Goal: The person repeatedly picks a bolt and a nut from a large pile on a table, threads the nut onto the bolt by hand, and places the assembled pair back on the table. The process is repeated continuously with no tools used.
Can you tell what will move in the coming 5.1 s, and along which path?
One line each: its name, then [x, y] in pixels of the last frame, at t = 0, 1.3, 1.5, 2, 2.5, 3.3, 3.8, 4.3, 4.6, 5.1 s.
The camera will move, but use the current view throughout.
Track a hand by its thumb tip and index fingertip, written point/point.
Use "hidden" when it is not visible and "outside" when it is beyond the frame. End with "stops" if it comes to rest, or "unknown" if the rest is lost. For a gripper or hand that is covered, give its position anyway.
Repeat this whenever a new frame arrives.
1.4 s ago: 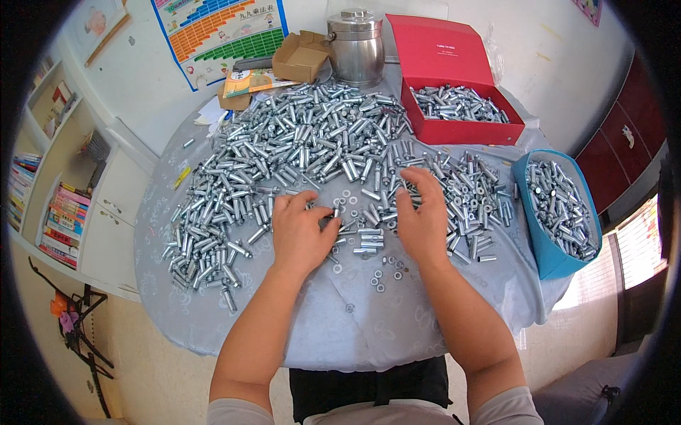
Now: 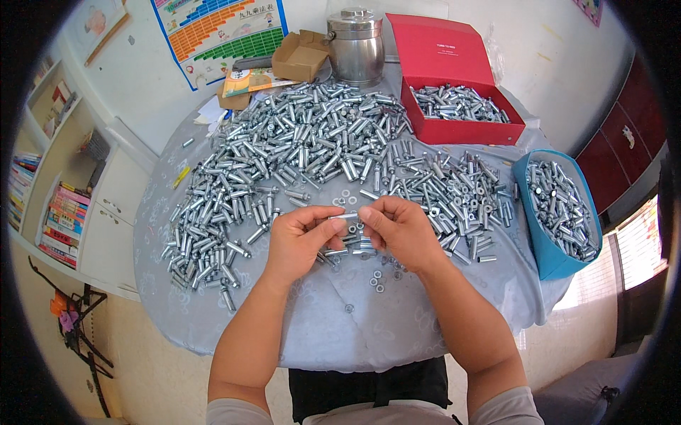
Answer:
left hand: [338, 223]/[341, 211] [333, 213]/[338, 210] [329, 212]/[338, 210] [330, 215]/[340, 210] [332, 215]/[340, 209] [339, 217]/[342, 210] [336, 219]/[335, 214] [300, 202]/[299, 199] [291, 218]/[286, 211] [306, 204]/[307, 190]
right hand: [363, 213]/[363, 222] [361, 218]/[359, 213] [363, 214]/[361, 209] [365, 213]/[360, 209] [365, 209]/[362, 208] [363, 214]/[362, 213] [377, 209]/[372, 207] [391, 201]/[389, 195] [395, 198]/[394, 191] [381, 200]/[380, 200]

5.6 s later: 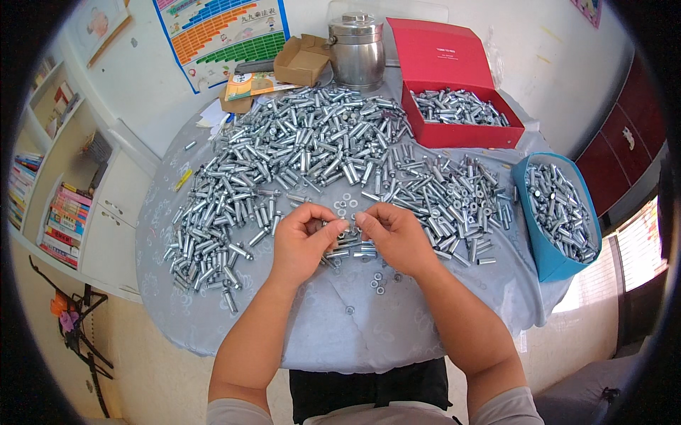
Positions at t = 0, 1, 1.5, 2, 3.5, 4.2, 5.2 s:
silver sleeve anchor bolt: [343, 222] [350, 217] [353, 218] [353, 223] [354, 230] hidden hidden
silver sleeve anchor bolt: hidden hidden hidden hidden hidden [271, 222] [323, 219]
left hand: [340, 226]/[337, 218] [335, 219]/[341, 213] [337, 222]/[343, 215] [336, 228]/[343, 220] [341, 237]/[342, 225] [286, 217]/[280, 213] [314, 223]/[311, 209]
right hand: [359, 217]/[361, 229] [365, 214]/[363, 211] [367, 216]/[365, 212] [373, 222]/[370, 217] [367, 228]/[367, 229] [406, 201]/[405, 189] [377, 215]/[374, 218]

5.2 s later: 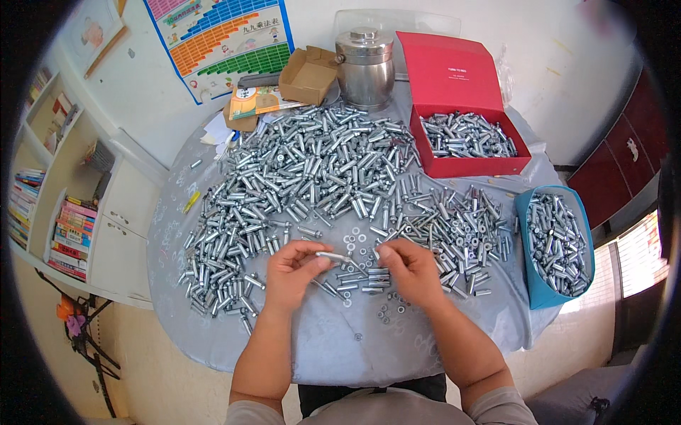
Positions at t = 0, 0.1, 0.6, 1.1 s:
silver sleeve anchor bolt: [333, 256] [348, 264] [356, 263] [358, 265]
left hand: [324, 260]/[322, 246] [339, 270]/[336, 257] [344, 270]/[349, 261] [345, 270]/[349, 262]
right hand: [383, 253]/[380, 253] [368, 265]/[367, 269] [371, 263]/[369, 254] [369, 266]/[369, 254]

